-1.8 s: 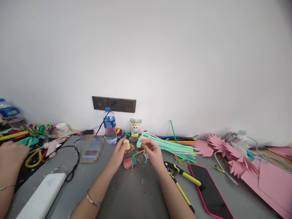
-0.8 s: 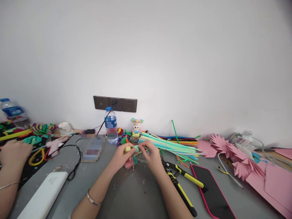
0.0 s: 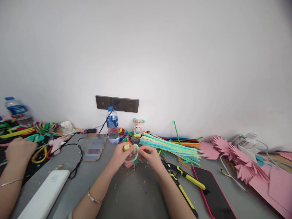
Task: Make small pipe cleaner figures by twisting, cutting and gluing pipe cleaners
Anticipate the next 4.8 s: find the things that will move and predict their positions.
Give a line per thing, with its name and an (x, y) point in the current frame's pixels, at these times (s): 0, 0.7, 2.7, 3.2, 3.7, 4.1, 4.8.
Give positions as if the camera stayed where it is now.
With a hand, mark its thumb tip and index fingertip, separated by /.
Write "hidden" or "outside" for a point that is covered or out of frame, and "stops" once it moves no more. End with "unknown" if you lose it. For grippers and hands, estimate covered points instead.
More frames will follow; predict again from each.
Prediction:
yellow coiled pipe cleaner piece: (126, 147) (128, 148) (138, 140) (134, 139) (134, 141) (134, 143) (136, 145)
mint green pipe cleaner with coiled end: (136, 155) (139, 160) (140, 164) stops
pink hot glue gun: (57, 144) (57, 144) (60, 138) (71, 124) (140, 132) (156, 153) (156, 156)
left hand: (136, 145)/(134, 152) (138, 148)/(135, 151) (33, 146)/(34, 151) outside/(8, 146) unknown
right hand: (137, 149)/(137, 153) (138, 149)/(139, 154) (52, 148)/(52, 147) (71, 139)/(66, 137) (130, 147)/(131, 138) (154, 159)/(146, 157) (153, 159)/(146, 164)

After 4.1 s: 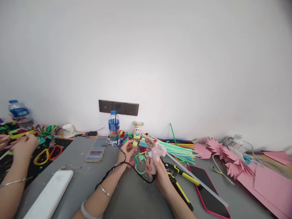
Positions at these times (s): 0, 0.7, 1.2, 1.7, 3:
right hand: (154, 157)/(147, 156) (153, 157)/(147, 163) (154, 157)/(148, 163) (152, 158)/(147, 165) (151, 159)/(149, 168)

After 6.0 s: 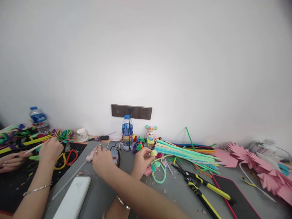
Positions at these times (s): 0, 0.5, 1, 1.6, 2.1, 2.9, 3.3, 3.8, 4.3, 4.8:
yellow coiled pipe cleaner piece: hidden (150, 150) (151, 149) (157, 156) (159, 158) (158, 156) (157, 155) (157, 155) (161, 161) (158, 156)
mint green pipe cleaner with coiled end: (159, 172) (159, 172) (159, 172) (165, 164) (164, 168) (175, 176) (165, 169) (161, 171) (164, 169) (163, 169)
right hand: (95, 159)/(96, 153) (161, 158)/(159, 159) (158, 163)/(160, 163) (165, 154)/(166, 156) (165, 155)/(165, 158) (167, 152)/(164, 152) (164, 155)/(165, 160) stops

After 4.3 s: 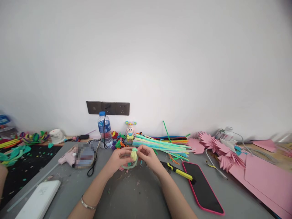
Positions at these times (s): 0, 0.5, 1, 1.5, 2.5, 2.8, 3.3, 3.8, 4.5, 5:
yellow coiled pipe cleaner piece: (133, 156) (132, 151) (132, 150) (129, 148) (131, 150) (131, 150) (131, 151) stops
mint green pipe cleaner with coiled end: (134, 164) (134, 164) (138, 157) (137, 161) (136, 161) (137, 163) (137, 164) (138, 164) (140, 166) (145, 161)
left hand: (135, 159)/(136, 155) (133, 154)/(134, 151) (133, 153)/(132, 146) (129, 151)/(129, 146) (131, 153)/(131, 147) (131, 152)/(132, 147) (131, 153)/(133, 148) (131, 154)/(133, 148) (131, 154)/(133, 149) (131, 151)/(130, 152)
right hand: (135, 151)/(138, 154) (135, 151)/(136, 154) (139, 147)/(140, 152) (138, 149)/(139, 155) (137, 149)/(138, 156) (137, 150)/(137, 156) (136, 151)/(137, 156) (136, 151)/(138, 156) (136, 152)/(138, 156) (136, 161)/(138, 163)

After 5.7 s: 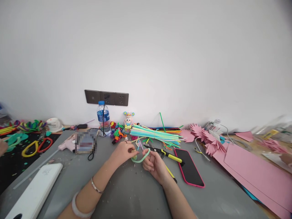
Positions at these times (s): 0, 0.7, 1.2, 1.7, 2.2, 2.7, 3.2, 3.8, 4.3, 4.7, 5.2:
yellow coiled pipe cleaner piece: hidden hidden hidden hidden hidden (133, 148) hidden hidden (135, 156) stops
mint green pipe cleaner with coiled end: (141, 159) (140, 162) (136, 166) (137, 165) (137, 163) (138, 158) (138, 160) (137, 162) (138, 161) (138, 160) (138, 158)
left hand: (137, 152)/(134, 154) (138, 154)/(137, 157) (137, 155)/(137, 159) (137, 155)/(138, 160) (136, 154)/(137, 155) (133, 143)/(132, 143) (136, 153)/(137, 153) (137, 154)/(138, 158) (135, 154)/(138, 155) stops
right hand: (148, 150)/(144, 155) (148, 150)/(148, 161) (143, 154)/(143, 169) (143, 153)/(143, 166) (144, 153)/(143, 163) (142, 156)/(142, 158) (142, 154)/(141, 158) (140, 154)/(140, 159) (141, 153)/(141, 155) (143, 152)/(142, 156) (143, 147)/(142, 152)

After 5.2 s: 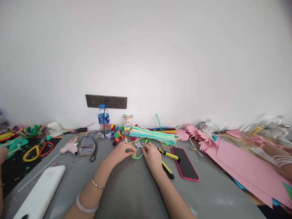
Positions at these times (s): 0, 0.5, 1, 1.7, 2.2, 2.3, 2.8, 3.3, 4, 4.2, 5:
left hand: (134, 153)/(138, 153) (134, 153)/(138, 153) (133, 153)/(138, 154) (135, 153)/(138, 157) (135, 155)/(137, 156) (135, 154)/(137, 156) (134, 147)/(135, 145) (135, 153)/(136, 151) (136, 155)/(139, 153) stops
right hand: (142, 147)/(142, 152) (137, 144)/(136, 147) (131, 143)/(131, 146) (135, 139)/(134, 142) (140, 149)/(140, 149) (141, 149)/(141, 149) (138, 145)/(140, 149) (137, 149)/(139, 147) (140, 148)/(139, 143) (139, 148)/(138, 144) (141, 147)/(138, 145)

